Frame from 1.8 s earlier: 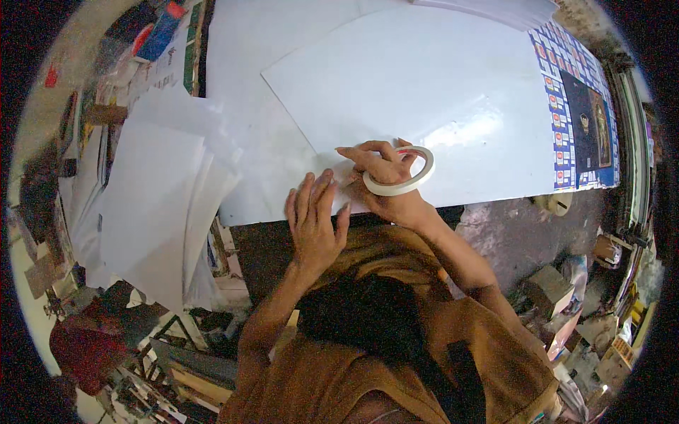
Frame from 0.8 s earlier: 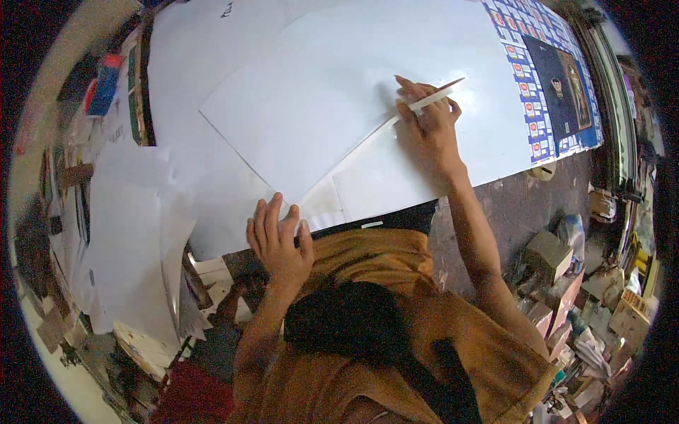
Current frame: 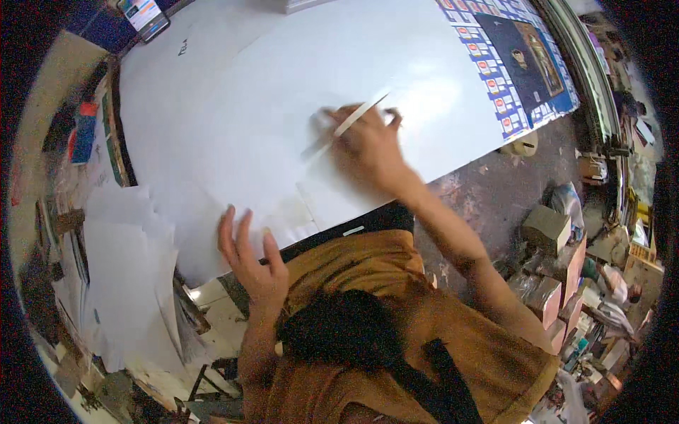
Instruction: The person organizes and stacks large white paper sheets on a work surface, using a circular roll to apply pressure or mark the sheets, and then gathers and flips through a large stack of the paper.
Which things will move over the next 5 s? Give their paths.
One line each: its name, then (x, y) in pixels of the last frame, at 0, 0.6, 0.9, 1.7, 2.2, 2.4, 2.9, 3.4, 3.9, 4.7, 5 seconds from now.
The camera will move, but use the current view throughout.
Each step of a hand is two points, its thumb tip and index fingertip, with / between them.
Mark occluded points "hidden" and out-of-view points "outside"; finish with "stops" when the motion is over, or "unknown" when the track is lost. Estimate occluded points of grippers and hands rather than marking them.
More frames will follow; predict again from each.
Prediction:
white tape roll: (361, 113) (409, 136) (408, 140) (398, 146) (390, 146) (390, 149) (429, 170) (460, 132) (452, 121) (396, 64) (396, 64)
large white paper sheet: (281, 132) (278, 130) (276, 129) (241, 138) (252, 131) (254, 131) (262, 145) (273, 183) (54, 292) (147, 274) (147, 274)
stack of white paper sheets: (133, 276) (133, 276) (133, 276) (133, 276) (133, 276) (133, 276) (133, 276) (133, 276) (133, 276) (133, 276) (153, 282)
right hand: (335, 139)/(324, 114) (367, 138)/(363, 115) (368, 142)/(363, 121) (364, 150)/(353, 129) (354, 159)/(343, 133) (356, 161)/(346, 138) (388, 156)/(386, 149) (437, 109)/(440, 96) (440, 106)/(434, 89) (111, 236)/(95, 210) (100, 269)/(95, 232)

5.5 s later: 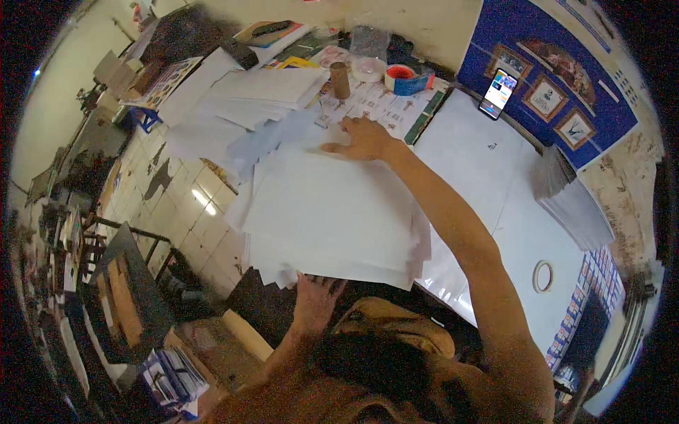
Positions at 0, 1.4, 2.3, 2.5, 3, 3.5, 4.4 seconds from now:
stack of white paper sheets: (329, 212) (245, 224) (138, 226) (256, 155) (435, 243) (475, 245) (517, 209)
large white paper sheet: hidden hidden (368, 193) (517, 202) (543, 260) hidden hidden
left hand: (297, 268)/(317, 254) (214, 296)/(223, 281) (114, 323)/(120, 293) (151, 257)/(171, 227) (431, 220)/(420, 217) (442, 229)/(428, 200) (424, 164)/(403, 131)
right hand: (325, 147)/(349, 127) (281, 144)/(280, 146) (435, 201)/(429, 188) (585, 205)/(583, 197) (505, 306)/(519, 281) (510, 259)/(535, 252) (561, 270)/(549, 261)

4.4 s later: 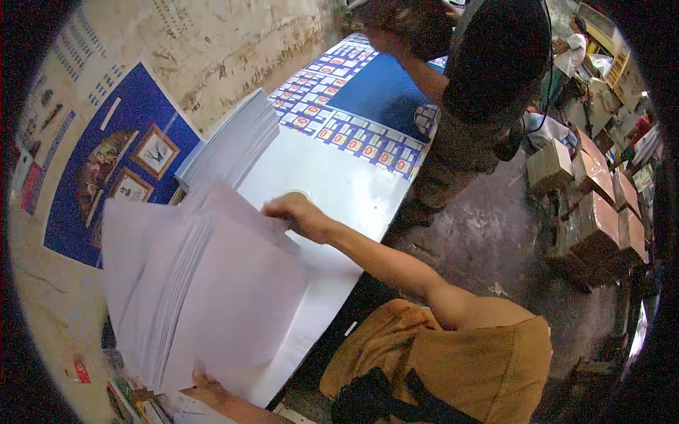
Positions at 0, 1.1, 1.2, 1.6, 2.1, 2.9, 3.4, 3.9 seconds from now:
stack of white paper sheets: (207, 286) (222, 323) (217, 317) (219, 311) (236, 270) (230, 280) (239, 280) (249, 304)
left hand: (192, 361)/(173, 367) (198, 369)/(195, 367) (191, 365)/(187, 363) (191, 375)/(182, 360) (250, 343)/(220, 329) (221, 337)/(197, 336) (241, 347)/(227, 344) (209, 331)/(197, 345)
right hand: (271, 206)/(265, 220) (270, 293)/(256, 270) (260, 280)/(251, 267) (243, 285)/(221, 217) (276, 266)/(276, 242) (277, 258)/(280, 232) (281, 278)/(281, 255) (253, 272)/(265, 244)

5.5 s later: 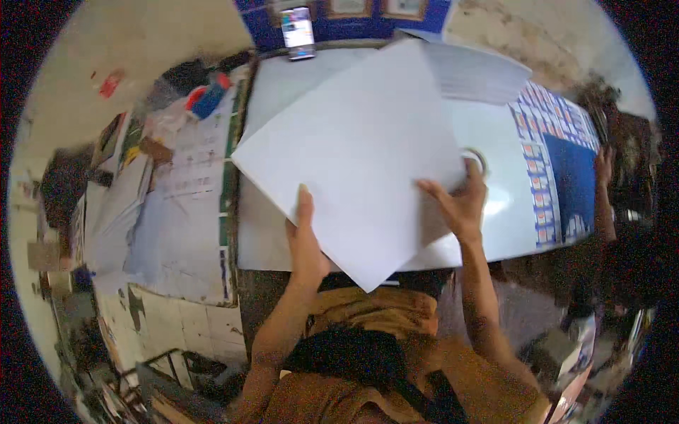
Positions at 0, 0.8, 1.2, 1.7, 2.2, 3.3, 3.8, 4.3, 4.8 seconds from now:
stack of white paper sheets: (355, 164) (442, 130) (376, 177) (373, 189) (374, 188) (368, 196) (404, 166) (121, 193) (40, 241)
left hand: (303, 187)/(308, 182) (400, 173)/(361, 133) (406, 164)/(387, 128) (308, 219)/(275, 179) (278, 246)/(265, 194) (288, 239)/(264, 192) (352, 212)/(331, 167) (128, 241)/(104, 206) unknown
right hand: (419, 179)/(451, 156) (457, 173)/(462, 171) (452, 196)/(452, 106) (498, 161)/(497, 118) (491, 190)/(494, 144) (446, 190)/(453, 176) (449, 182)/(463, 163) (399, 140)/(425, 109) (181, 281)/(188, 265)

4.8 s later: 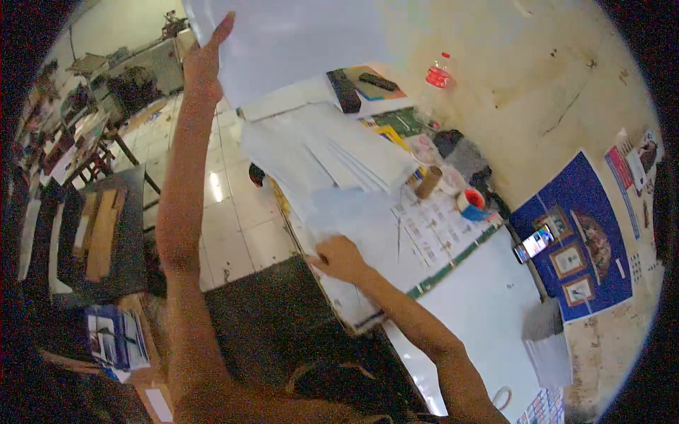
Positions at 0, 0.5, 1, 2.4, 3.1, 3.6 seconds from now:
stack of white paper sheets: (286, 42) (279, 61) (283, 106) (304, 109) stops
white folded sheet with printed inside: (359, 146) (359, 146) (359, 146) (431, 201) (430, 243) (416, 266)
left hand: (236, 20)/(226, 19) (260, 60)/(250, 64) (271, 106)/(262, 107) (387, 206)/(386, 199) (403, 252)/(408, 246) (378, 363)/(387, 332)
right hand: (309, 257)/(326, 255) (308, 274)/(321, 264) (309, 273)/(323, 263) (515, 305)/(483, 282) (500, 321)/(490, 333) (506, 319)/(505, 311)

